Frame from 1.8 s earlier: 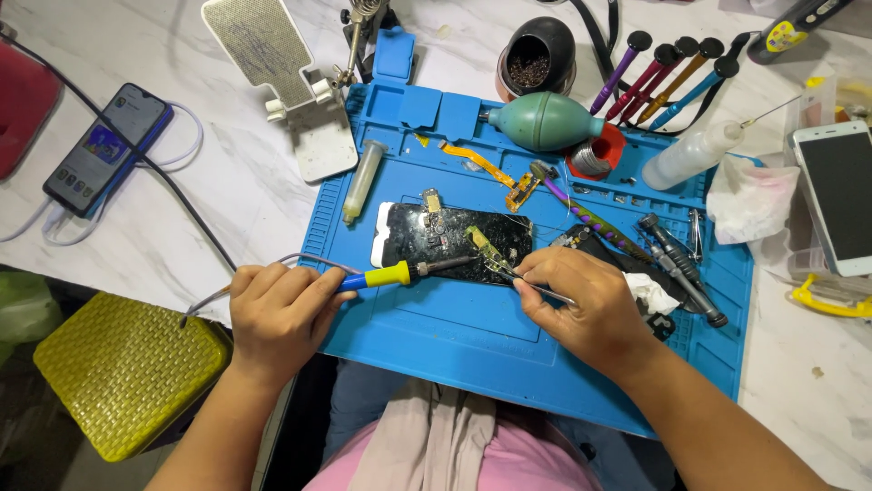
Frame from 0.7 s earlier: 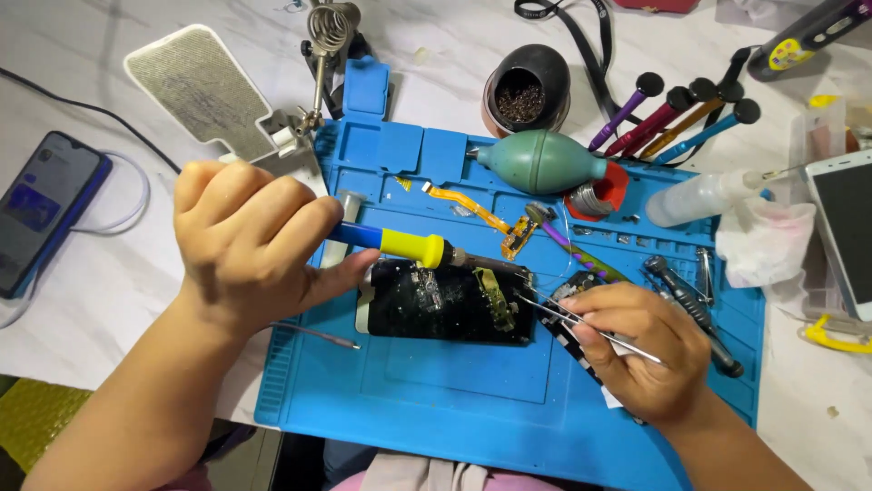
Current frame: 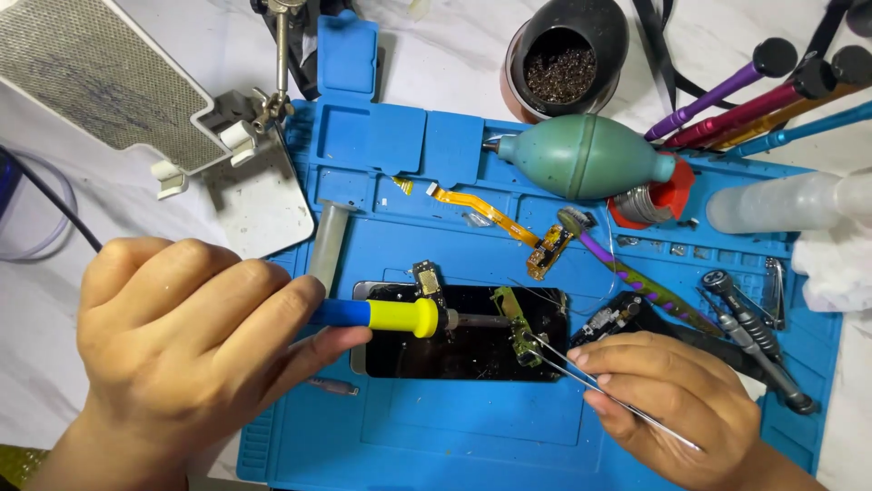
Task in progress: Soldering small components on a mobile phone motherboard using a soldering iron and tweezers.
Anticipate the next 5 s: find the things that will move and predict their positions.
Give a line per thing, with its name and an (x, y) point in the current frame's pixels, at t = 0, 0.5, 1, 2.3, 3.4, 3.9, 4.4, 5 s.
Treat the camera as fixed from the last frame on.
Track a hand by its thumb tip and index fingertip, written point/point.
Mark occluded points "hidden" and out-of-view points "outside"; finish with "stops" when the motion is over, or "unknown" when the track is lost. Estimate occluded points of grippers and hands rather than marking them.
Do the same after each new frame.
metal tweezers: (616, 396) (613, 392) (605, 384) (600, 393) stops
right hand: (587, 394)/(600, 387) (585, 391)/(592, 378) (580, 384)/(588, 372) (574, 390)/(585, 379) stops

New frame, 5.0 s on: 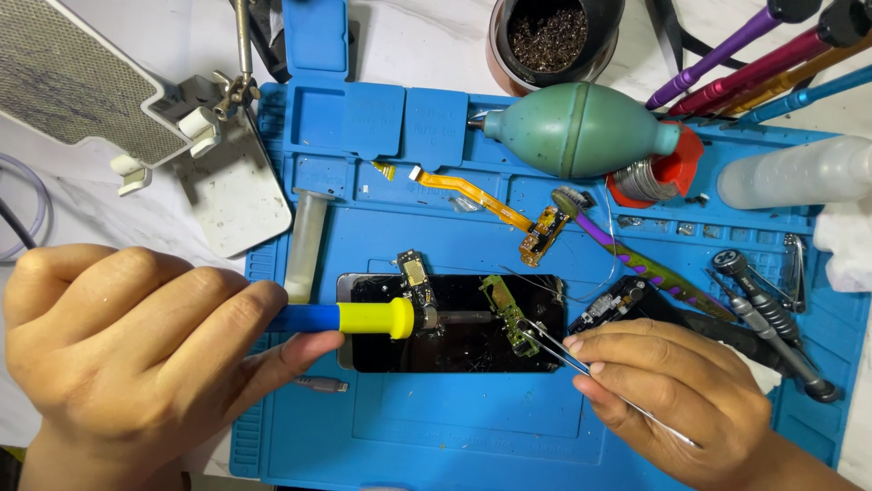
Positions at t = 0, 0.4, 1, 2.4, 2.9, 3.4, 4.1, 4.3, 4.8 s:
blue and yellow soldering iron: (349, 318) (350, 318) (337, 314) (344, 305) (347, 315) (344, 315) (314, 294) stops
metal tweezers: (609, 385) (608, 385) (609, 388) (630, 388) (611, 404) (604, 406) (613, 400) (633, 392) (611, 392)
tiny metal connector component: hidden hidden hidden (535, 333) (520, 338) (513, 338) (514, 335) stops
left hand: (348, 334)/(255, 309) (350, 339)/(261, 309) (332, 326)/(247, 295) (338, 316)/(258, 288) (337, 328)/(252, 303) (335, 324)/(251, 303) (302, 312)/(226, 280) stops
right hand: (578, 382)/(592, 371) (579, 385)/(593, 375) (579, 392)/(588, 377) (598, 382)/(616, 379) (587, 404)/(596, 392) (575, 409)/(590, 400) (586, 397)/(599, 387) (601, 379)/(617, 376) (579, 387)/(599, 379)

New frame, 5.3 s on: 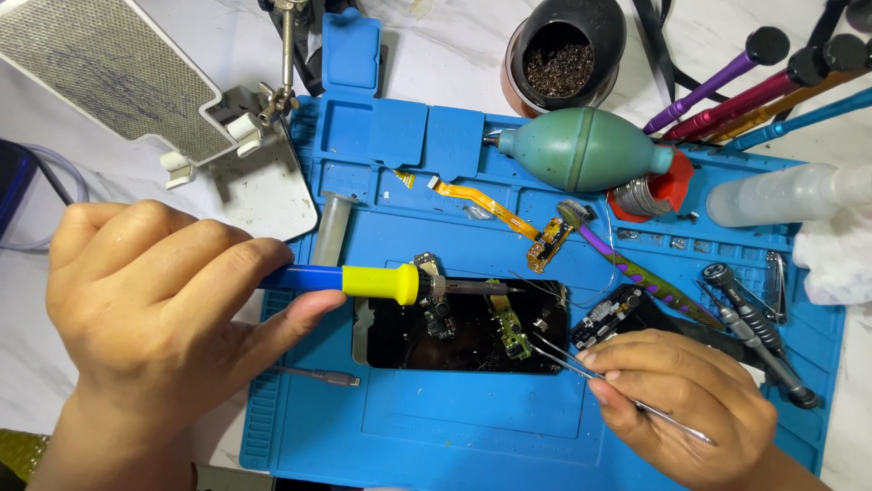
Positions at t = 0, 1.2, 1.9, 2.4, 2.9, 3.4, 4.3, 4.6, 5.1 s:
blue and yellow soldering iron: (352, 281) (370, 300) stops
metal tweezers: (621, 391) (631, 378) (643, 387) (629, 376) (621, 374) (621, 375) (627, 395) stops
left hand: (342, 292)/(270, 265) (364, 306)/(281, 290) (360, 308)/(283, 285) stops
right hand: (593, 384)/(608, 379) (605, 364)/(623, 370) (616, 373)/(636, 375) (603, 368)/(626, 371) (591, 360)/(611, 369) (595, 357)/(614, 371) (600, 379)/(617, 382) (598, 373)/(617, 380) (605, 375)/(625, 380)

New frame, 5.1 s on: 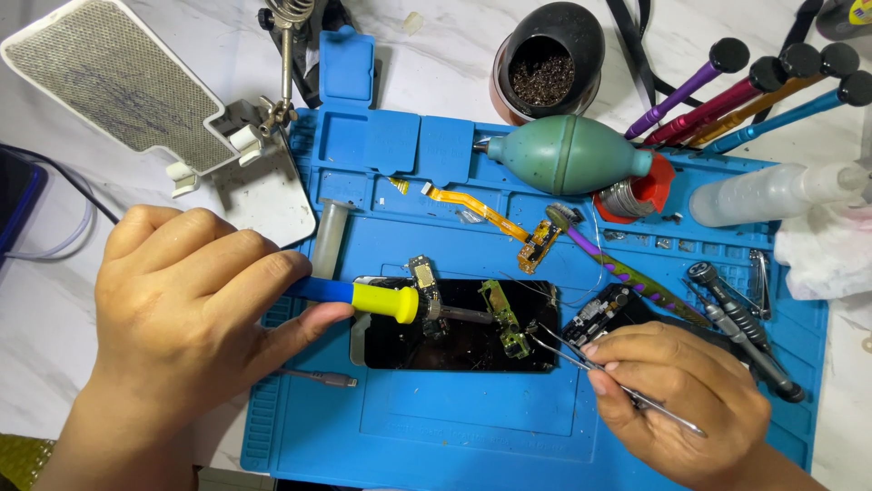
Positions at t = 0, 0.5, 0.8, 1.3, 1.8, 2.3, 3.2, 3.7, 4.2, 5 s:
metal tweezers: (616, 383) (611, 365) (608, 372) (606, 374) (600, 375) (610, 377) (626, 377) (621, 382) (641, 329) (644, 336)
tiny metal connector component: (531, 327) (527, 315) (526, 317) (526, 312) (526, 312) (533, 318) (552, 327) (545, 333) (555, 345) (556, 346)
right hand: (593, 368)/(612, 372) (590, 357)/(608, 360) (584, 363)/(602, 368) (580, 369)/(602, 369) (572, 363)/(595, 369) (580, 362)/(602, 374) (596, 362)/(622, 373) (591, 371)/(612, 377) (623, 317)/(630, 332) (624, 324)/(631, 337)

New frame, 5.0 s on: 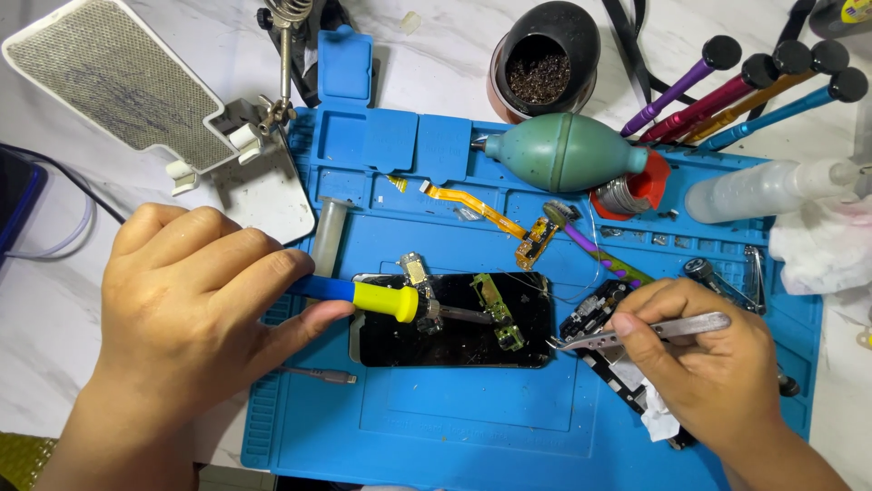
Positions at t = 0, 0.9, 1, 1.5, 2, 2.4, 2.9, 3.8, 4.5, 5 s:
blue and yellow soldering iron: (362, 295) (402, 304) (399, 302) (388, 296) (385, 294) (387, 292) (385, 294) (388, 298) stops
metal tweezers: (640, 331) (603, 348) (604, 347) (619, 347) (614, 342) (605, 355) (617, 354) (596, 368) stops
tiny metal connector component: (553, 342) (518, 324) (520, 323) (523, 322) (525, 314) (524, 315) (527, 315) (525, 319) (522, 321) (521, 324)
left hand: (356, 303)/(287, 279) (393, 311)/(336, 284) (392, 307)/(333, 283) (383, 304)/(320, 280) (376, 301)/(313, 273) (380, 300)/(313, 278) (378, 301)/(314, 278) (380, 302)/(314, 283) (378, 308)/(312, 288) (379, 310)/(309, 295)
right hand: (620, 320)/(627, 333) (581, 363)/(588, 349) (584, 361)/(590, 349) (596, 358)/(605, 344) (593, 350)/(610, 336) (587, 352)/(605, 353) (595, 349)/(615, 347) (565, 363)/(589, 365) (565, 361)/(586, 367) (571, 356)/(587, 365)

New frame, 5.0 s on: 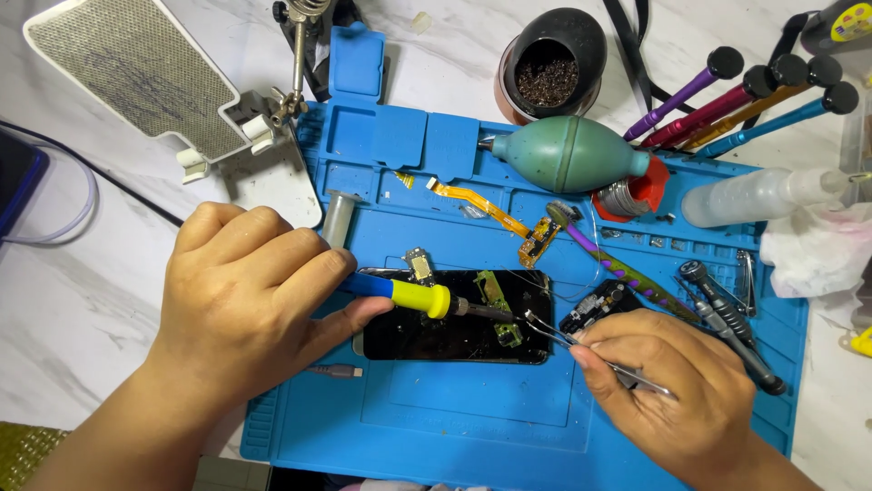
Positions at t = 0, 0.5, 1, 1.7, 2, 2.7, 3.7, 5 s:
metal tweezers: (599, 359) (600, 356) (600, 356) (621, 355) (614, 349) (645, 352) (595, 371) (588, 359)
left hand: (393, 297)/(323, 282) (393, 296)/(323, 283) (387, 292)/(323, 268) (386, 282)/(317, 270) (396, 303)/(340, 277) (400, 301)/(335, 278) (383, 294)/(309, 276) (394, 294)/(323, 278)
right hand: (576, 347)/(591, 356) (578, 342)/(589, 352) (573, 352)/(595, 355) (596, 358)/(615, 351) (594, 363)/(605, 341) (623, 357)/(626, 345) (570, 364)/(570, 360) (563, 350)/(568, 345)

